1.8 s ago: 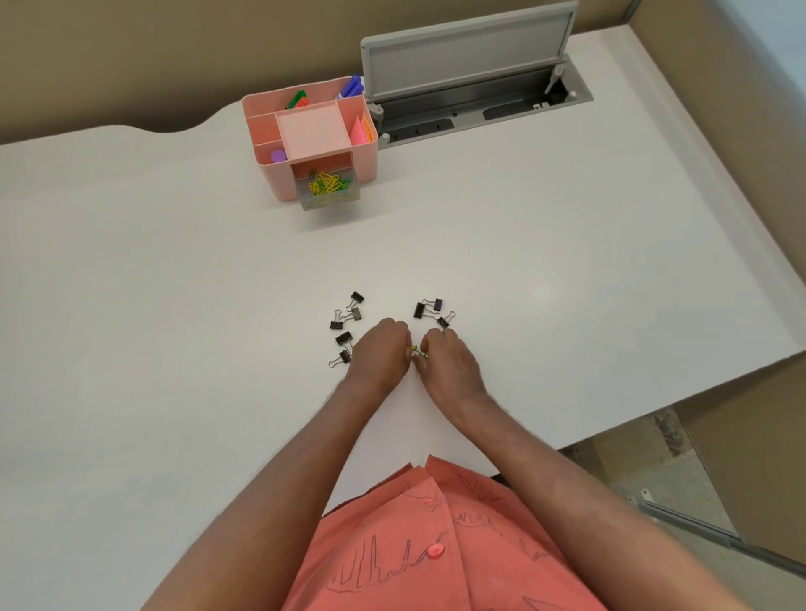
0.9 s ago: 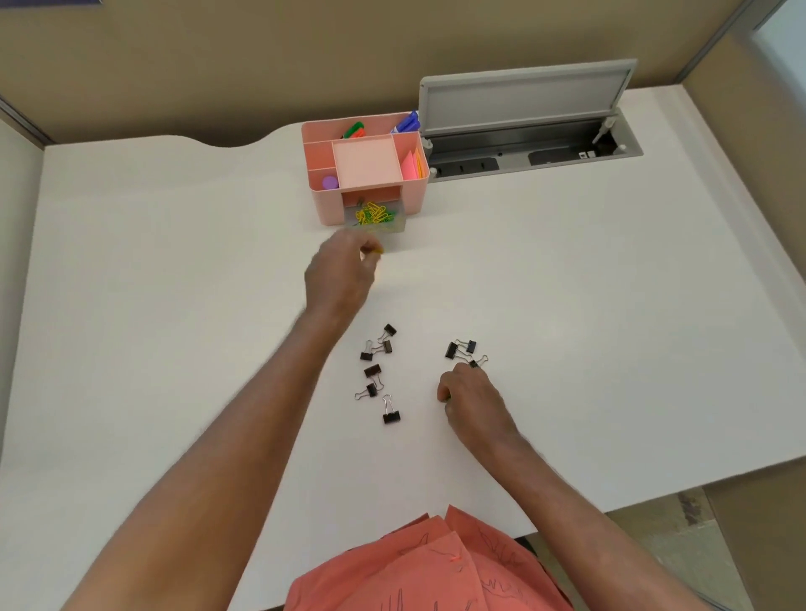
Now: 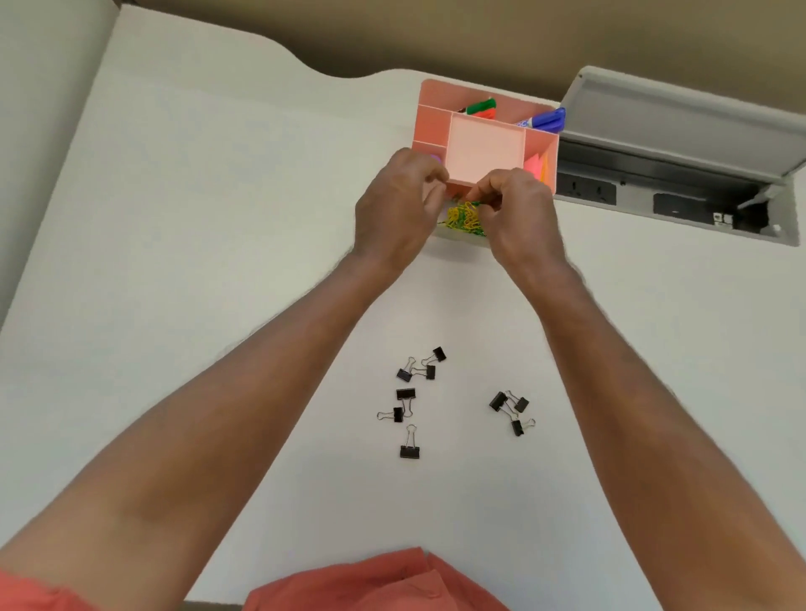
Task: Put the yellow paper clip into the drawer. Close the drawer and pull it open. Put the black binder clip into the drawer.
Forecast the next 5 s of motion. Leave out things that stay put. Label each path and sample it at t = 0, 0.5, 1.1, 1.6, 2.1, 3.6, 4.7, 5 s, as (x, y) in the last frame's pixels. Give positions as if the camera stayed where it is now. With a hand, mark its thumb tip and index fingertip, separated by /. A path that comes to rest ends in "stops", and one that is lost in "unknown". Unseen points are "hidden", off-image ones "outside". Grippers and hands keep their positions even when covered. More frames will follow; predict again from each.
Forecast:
clear drawer of paper clips: (462, 222) (462, 222) (472, 194) stops
clear plastic drawer: hidden hidden (444, 206) (463, 209) (462, 230) (463, 238) stops
black binder clip: (405, 396) (405, 396) (405, 396) (405, 396) (405, 396) hidden (408, 366) (422, 324)
black binder clip: (409, 450) (409, 450) (409, 450) (409, 450) (409, 450) (428, 381) (426, 397) (426, 397)
black binder clip: (499, 402) (499, 402) (499, 402) (499, 402) (499, 402) (465, 356) (442, 361) (442, 361)
pair of black binder clips: (519, 416) (519, 416) (519, 416) (519, 416) hidden hidden hidden (482, 375)
left hand: (433, 182)/(437, 174) (422, 175)/(408, 164) (421, 176)/(407, 154) (420, 175)/(405, 153) (422, 173)/(406, 153) (444, 377)/(437, 320) (409, 372)/(422, 365) (430, 319)/(445, 310)
right hand: (493, 212)/(470, 203) (485, 255)/(476, 257) (507, 187)/(473, 197) (449, 251)/(470, 204) (450, 286)/(464, 242) (460, 363)/(473, 323) (492, 403)/(479, 380) (500, 390)/(476, 380)

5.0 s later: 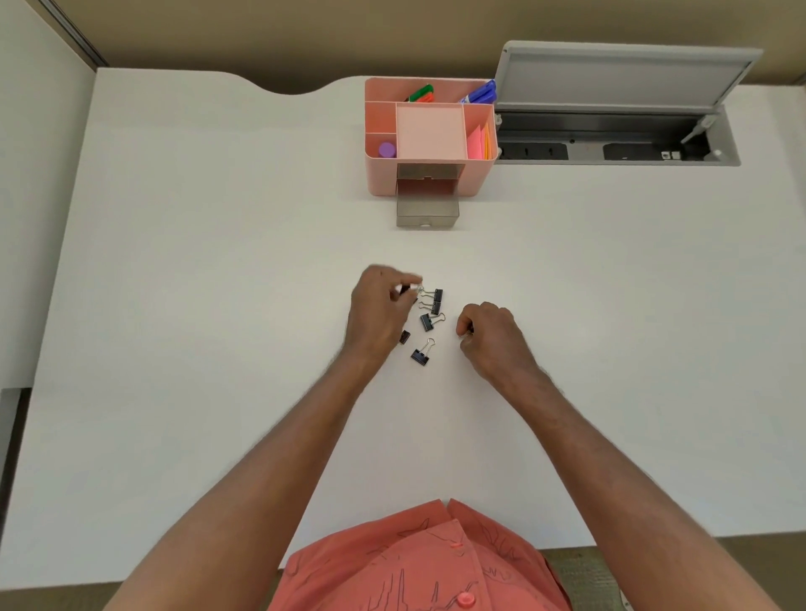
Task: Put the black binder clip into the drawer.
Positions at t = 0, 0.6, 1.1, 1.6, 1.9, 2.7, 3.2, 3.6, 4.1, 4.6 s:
black binder clip: (438, 296) (438, 296) (438, 296) (438, 296) (438, 297) (444, 315) (454, 269) (440, 189) hidden hidden
black binder clip: (436, 307) (436, 307) (436, 307) hidden hidden hidden (445, 285) hidden hidden hidden
black binder clip: (397, 291) (397, 291) (397, 291) (397, 291) (397, 291) (419, 319) (411, 321) (408, 309) (403, 300) (410, 315)
black binder clip: (404, 290) (426, 206) (423, 210) (423, 210) (423, 210) (423, 210) (423, 210) (423, 210) hidden hidden
black binder clip: (404, 336) (404, 336) (404, 336) (404, 336) (404, 336) (404, 336) (404, 336) (404, 336) (404, 336) (393, 368)
black binder clip: (421, 357) (421, 357) (421, 357) (424, 335) hidden hidden hidden hidden hidden hidden
pair of black binder clips: (469, 329) (472, 280) (434, 199) (437, 209) (437, 209) (437, 209) (437, 209) (437, 209) hidden hidden
left hand: (410, 283)/(421, 272) (408, 202)/(427, 196) (417, 309)/(410, 288) (414, 346)/(414, 319) (397, 330)/(404, 325) (400, 317)/(412, 308) (393, 322)/(410, 318) (394, 320)/(409, 315) (393, 313)/(410, 306) (409, 321)/(413, 314)
right hand: (486, 338)/(463, 334) (469, 278)/(452, 277) (449, 202)/(424, 194) (438, 311)/(439, 255) (453, 330)/(433, 294) (444, 321)/(443, 319) (449, 270)/(452, 268) (445, 195)/(429, 189) (464, 238)/(450, 229) (428, 404)/(388, 362)

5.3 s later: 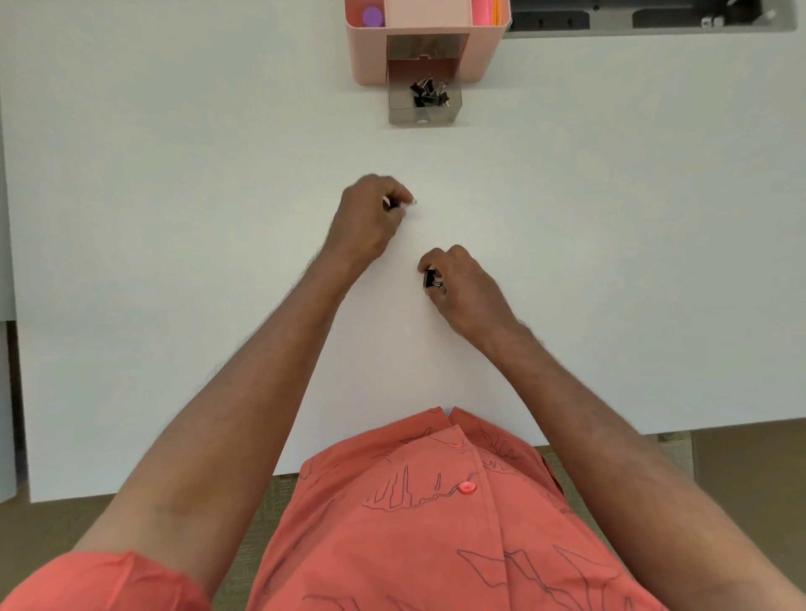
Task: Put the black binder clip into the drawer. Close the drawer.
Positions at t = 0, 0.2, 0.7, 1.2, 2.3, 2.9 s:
clear plastic drawer: (424, 100) (424, 100) (424, 100) (424, 100) (424, 100) (422, 66)
black binder clip: (393, 203) (405, 117) (422, 83) hidden hidden hidden
black binder clip: (435, 281) (437, 278) (438, 184) (439, 64) hidden hidden
black binder clip: (429, 277) (433, 271) (436, 248) (437, 56) hidden hidden
left hand: (394, 208)/(408, 204) (406, 123)/(420, 114) (407, 90)/(425, 91) (366, 30)/(347, 46) (369, 25)/(348, 14) (366, 14)/(344, 7)
right hand: (434, 287)/(424, 269) (444, 282)/(428, 268) (465, 270)/(436, 255) (453, 83)/(426, 56) (446, 111)/(429, 119) (439, 57)/(421, 65)

